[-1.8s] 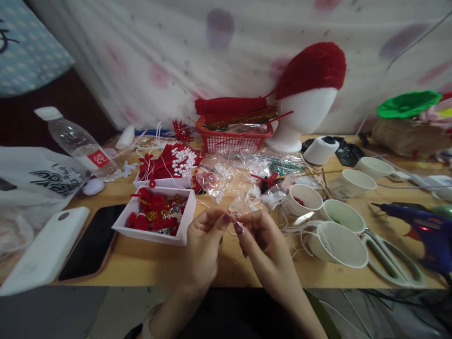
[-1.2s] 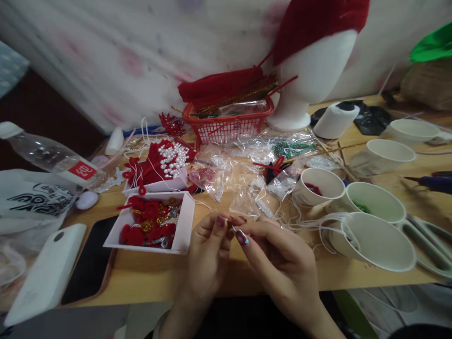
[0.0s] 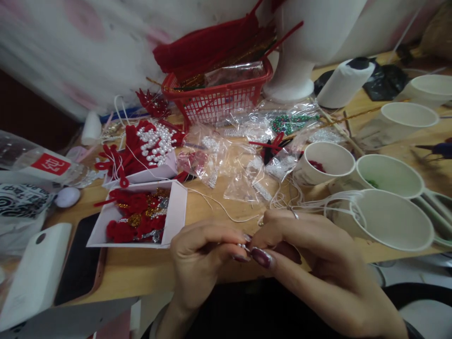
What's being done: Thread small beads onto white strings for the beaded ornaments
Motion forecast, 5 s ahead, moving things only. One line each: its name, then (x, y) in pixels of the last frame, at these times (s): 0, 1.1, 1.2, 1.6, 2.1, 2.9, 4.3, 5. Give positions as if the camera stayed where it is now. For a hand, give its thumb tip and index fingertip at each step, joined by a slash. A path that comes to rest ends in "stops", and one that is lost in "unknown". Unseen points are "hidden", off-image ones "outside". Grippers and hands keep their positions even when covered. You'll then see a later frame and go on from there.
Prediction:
white beading string: (246, 248) (248, 245) (248, 245) (248, 245) (244, 244) (239, 232) (249, 231) (237, 223)
left hand: (246, 247)/(247, 242) (249, 255)/(251, 242) (247, 253)/(251, 241) (246, 250)/(250, 240) (238, 242)/(245, 239) (229, 228)/(237, 235) (223, 223)/(230, 230) (218, 213)/(228, 246)
right hand: (261, 252)/(259, 270) (259, 250)/(255, 262) (260, 250)/(252, 260) (261, 250)/(247, 259) (260, 250)/(245, 261) (252, 241)/(241, 240) (271, 229)/(263, 217) (253, 239)/(237, 231)

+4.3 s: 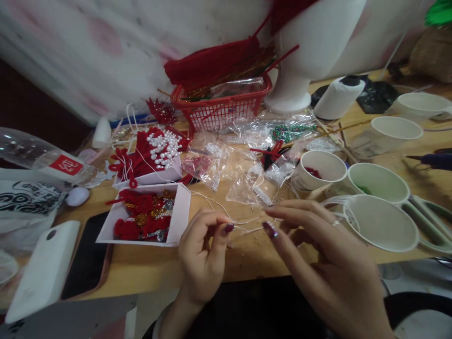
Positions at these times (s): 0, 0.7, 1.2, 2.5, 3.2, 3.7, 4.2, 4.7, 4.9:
white beading string: (249, 229) (238, 221) (234, 227) stops
left hand: (225, 222)/(231, 228) (221, 212)/(229, 244) (222, 216)/(226, 250) (226, 215)/(231, 250) (225, 216)/(233, 250) (228, 216)/(233, 250) (227, 214)/(231, 249) (227, 217)/(232, 252) (229, 220)/(232, 253)
right hand: (268, 227)/(261, 217) (252, 236)/(238, 228) (248, 238)/(232, 235) (247, 237)/(232, 230) (245, 237)/(235, 233) (245, 235)/(236, 235) (245, 233)/(237, 231) (246, 234)/(234, 230) (242, 235)/(232, 231)

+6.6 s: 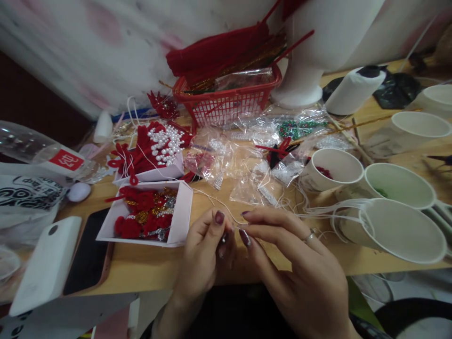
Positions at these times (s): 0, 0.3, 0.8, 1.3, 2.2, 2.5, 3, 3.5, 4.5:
white beading string: (237, 223) (227, 225) (227, 221) (230, 219) (226, 222) (226, 221) (228, 220) stops
left hand: (222, 209)/(229, 234) (217, 206)/(225, 215) (219, 210)/(226, 215) (226, 213)/(230, 218) (219, 212)/(223, 217) (218, 213)/(222, 218) (218, 213)/(220, 214) (216, 211)/(219, 214) (227, 215)/(225, 219)
right hand: (250, 235)/(240, 234) (237, 234)/(228, 236) (234, 227)/(230, 230) (237, 228)/(232, 231) (234, 230)/(227, 232) (233, 227)/(227, 231) (232, 227)/(227, 230) (233, 227)/(227, 229) (235, 225)/(228, 223)

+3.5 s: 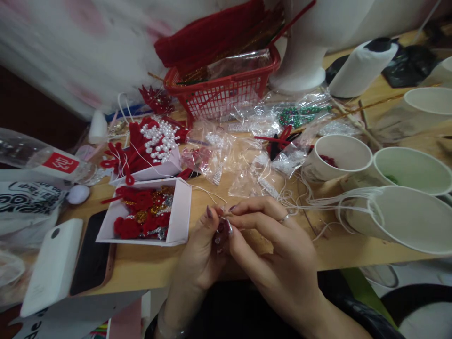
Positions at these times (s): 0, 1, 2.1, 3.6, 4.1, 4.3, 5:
white beading string: (225, 216) (228, 216) (237, 226) (225, 218) stops
left hand: (213, 209)/(217, 211) (224, 212)/(224, 216) (212, 212)/(210, 215) (219, 207)/(223, 209) (220, 207)/(227, 209) (221, 207)/(226, 212) (225, 212)/(221, 214)
right hand: (232, 224)/(225, 227) (234, 221)/(226, 220) (262, 219)/(257, 209) (232, 224)/(223, 225) (234, 222)/(225, 224) stops

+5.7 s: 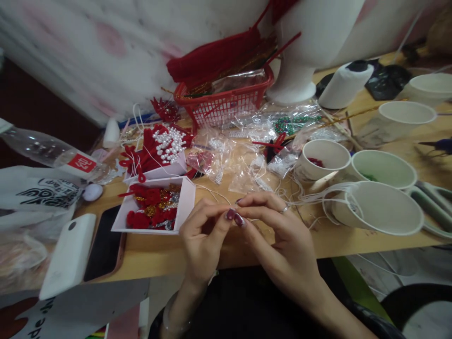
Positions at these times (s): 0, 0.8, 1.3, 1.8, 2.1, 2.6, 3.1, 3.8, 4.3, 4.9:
white beading string: (235, 213) (247, 226) (275, 221) (287, 227) (272, 219) (250, 215) stops
clear bag of red beads: (204, 163) (204, 163) (204, 163) (204, 163) (204, 163) (214, 166) (213, 177) (209, 169) (207, 163) (203, 163)
left hand: (230, 209)/(235, 212) (240, 218)/(237, 233) (147, 174)/(152, 195) (302, 222)/(294, 229) (259, 187)/(257, 192) (222, 168)/(219, 167) (234, 174)/(231, 169) (217, 165)/(216, 166) (215, 154)/(217, 156) (234, 178)/(225, 174)
right hand: (242, 218)/(232, 217) (252, 229)/(249, 235) (286, 221)/(276, 216) (291, 234)/(283, 236) (280, 226)/(274, 235) (255, 225)/(246, 230) (253, 227)/(243, 232) (253, 226)/(245, 232) (253, 225)/(246, 233) (259, 221)/(251, 226)

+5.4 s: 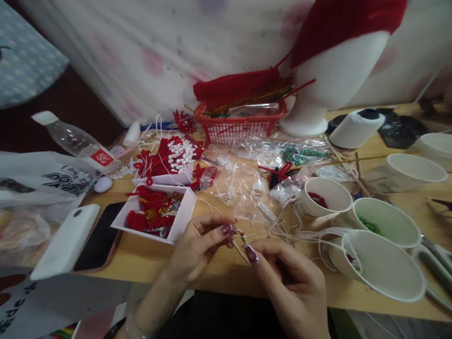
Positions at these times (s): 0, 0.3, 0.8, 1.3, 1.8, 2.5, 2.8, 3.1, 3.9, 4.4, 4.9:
white beading string: (240, 241) (234, 231) (231, 231) (234, 229) (234, 229) (236, 230) (236, 230) (237, 230) (251, 237) (242, 232) (244, 232)
small red bead: (234, 229) (224, 222) (226, 228) (226, 230) (226, 232) (227, 235) hidden hidden hidden hidden hidden
left hand: (235, 229)/(230, 220) (226, 221)/(226, 227) (228, 222)/(228, 231) (227, 225)/(225, 231) (225, 228)/(223, 234) (229, 230)/(223, 238) (231, 232)/(225, 236) (234, 233)/(228, 234) (255, 242)/(251, 240) (240, 223)/(242, 228) (239, 224)/(243, 229)
right hand: (249, 249)/(243, 257) (240, 242)/(230, 241) (232, 238)/(227, 246) (231, 240)/(228, 248) (228, 241)/(227, 249) (231, 242)/(227, 252) (230, 243)/(222, 246) (232, 245)/(223, 247) (245, 239)/(235, 240) stops

